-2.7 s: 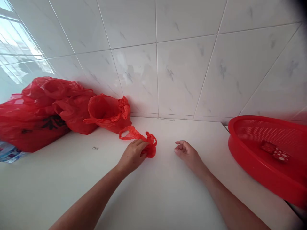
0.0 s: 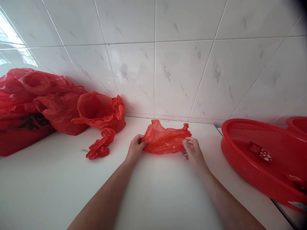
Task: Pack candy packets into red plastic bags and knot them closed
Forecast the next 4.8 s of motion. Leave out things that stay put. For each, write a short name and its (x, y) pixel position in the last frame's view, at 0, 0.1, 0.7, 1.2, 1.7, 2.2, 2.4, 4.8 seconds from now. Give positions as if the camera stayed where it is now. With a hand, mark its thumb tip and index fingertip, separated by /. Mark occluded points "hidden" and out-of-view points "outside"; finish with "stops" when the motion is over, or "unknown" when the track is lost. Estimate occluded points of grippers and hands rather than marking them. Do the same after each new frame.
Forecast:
small red plastic bag with handles: (166, 140) (167, 142) (162, 135) (177, 139) (157, 143) (171, 150) (170, 147) (182, 152)
left hand: (148, 141)/(145, 141) (148, 142)/(145, 141) (149, 148)/(153, 145) (145, 148)/(152, 145) (171, 156)/(177, 160) (155, 147)/(153, 138) (152, 144)/(157, 142) (166, 163)/(172, 166)
right hand: (184, 141)/(186, 140) (180, 146)/(181, 143) (183, 143)/(181, 146) (188, 145)/(190, 144) (174, 149)/(177, 157) (191, 144)/(191, 149) (184, 146)/(189, 154) unknown

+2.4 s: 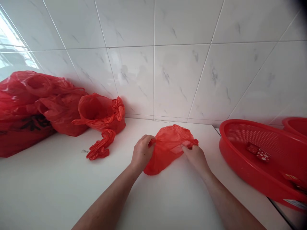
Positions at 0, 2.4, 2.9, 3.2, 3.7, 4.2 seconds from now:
small red plastic bag with handles: (169, 147) (180, 152) (175, 166) (178, 170) (179, 167) (175, 165)
left hand: (152, 144)/(156, 142) (165, 163)/(171, 166) (163, 165)/(164, 155) unknown

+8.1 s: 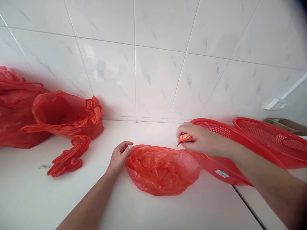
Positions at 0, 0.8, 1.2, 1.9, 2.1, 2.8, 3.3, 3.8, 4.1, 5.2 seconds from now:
small red plastic bag with handles: (163, 170) (160, 174) (159, 174) (158, 179) (156, 179) (159, 178) (159, 174) (156, 151) (152, 151) (155, 161)
handful of candy packets: (186, 138) (157, 179) (157, 179) (157, 179) (157, 179) (157, 179) (162, 170) (156, 166) (152, 168) (154, 171)
left hand: (133, 147)/(134, 145) (134, 147)/(135, 146) (134, 146)/(135, 146) (142, 157)/(136, 144) (134, 160)/(136, 147) (113, 151)/(112, 131) (141, 170)/(143, 148) (120, 139)/(123, 138) (126, 152)/(129, 142) (140, 157)/(150, 146)
right hand: (188, 143)/(183, 142) (199, 151)/(205, 153) (209, 155)/(215, 158) (168, 165)/(166, 155) (170, 193)/(174, 192) (198, 192)/(204, 179) (179, 161)/(177, 154) (198, 130)/(193, 128) (176, 153)/(175, 137) (169, 141)/(168, 143)

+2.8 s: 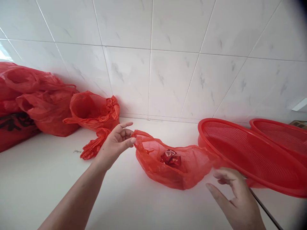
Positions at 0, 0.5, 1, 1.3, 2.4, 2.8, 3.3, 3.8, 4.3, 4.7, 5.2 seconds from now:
small red plastic bag with handles: (173, 165) (171, 164) (169, 143) (165, 144) (168, 153) (165, 159) (165, 165) (164, 166) (164, 164) (165, 165) (163, 158)
handful of candy packets: (173, 161) (174, 161) (169, 155) (165, 157) (168, 160) (167, 166) hidden hidden hidden hidden hidden
left hand: (134, 139)/(133, 124) (156, 158)/(157, 141) (138, 131)/(140, 131) (143, 142)/(145, 135) (156, 146)/(164, 139) (150, 139)/(155, 141) (161, 152)/(160, 155) (160, 145)/(161, 140) (154, 140)/(157, 138) (164, 148)/(167, 148) (156, 143)/(160, 141)
right hand: (209, 183)/(214, 173) (191, 154)/(189, 149) (210, 126)/(204, 124) (188, 146)/(186, 133) (180, 136)/(180, 138) (181, 135)/(176, 141) (158, 157)/(156, 147) (161, 146)/(160, 148) (164, 152)/(163, 150) (164, 149)/(164, 146) (173, 141)/(169, 141)

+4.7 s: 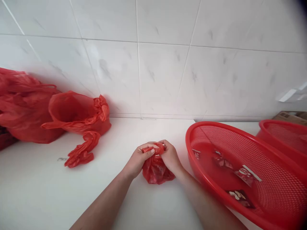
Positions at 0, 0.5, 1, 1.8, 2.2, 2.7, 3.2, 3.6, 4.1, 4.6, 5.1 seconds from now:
small red plastic bag with handles: (157, 167) (155, 160) (151, 149) (147, 150) (149, 149) (150, 154) (147, 156) (146, 156) (148, 166) (157, 164) (152, 167)
left hand: (155, 149)/(159, 149) (147, 145)/(152, 142) (125, 138)/(128, 136) (149, 152)/(145, 138) (150, 145)/(148, 152) (142, 142)/(146, 136) (137, 143)/(137, 151) (136, 142)/(138, 148) (141, 142)/(142, 146) (161, 165)/(166, 151) (151, 152)/(157, 153)
right hand: (156, 150)/(156, 146) (165, 141)/(162, 141) (170, 143)/(170, 140) (148, 156)/(148, 143) (152, 148)/(150, 149) (158, 142)/(154, 142) (164, 141)/(166, 143) (157, 148)/(154, 142) (149, 153)/(146, 152) (155, 148)/(154, 148) (156, 148)/(154, 149)

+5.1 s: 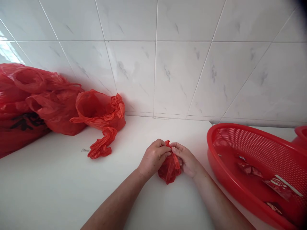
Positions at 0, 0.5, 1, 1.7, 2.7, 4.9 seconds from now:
left hand: (168, 151)/(174, 152) (171, 155)/(168, 139) (160, 142)/(165, 148) (176, 164)/(174, 151) (166, 153)/(166, 158) unknown
right hand: (173, 147)/(170, 148) (178, 146)/(175, 146) (166, 154)/(162, 155) (168, 150)/(166, 152) (169, 155)/(167, 152) (177, 145)/(177, 146)

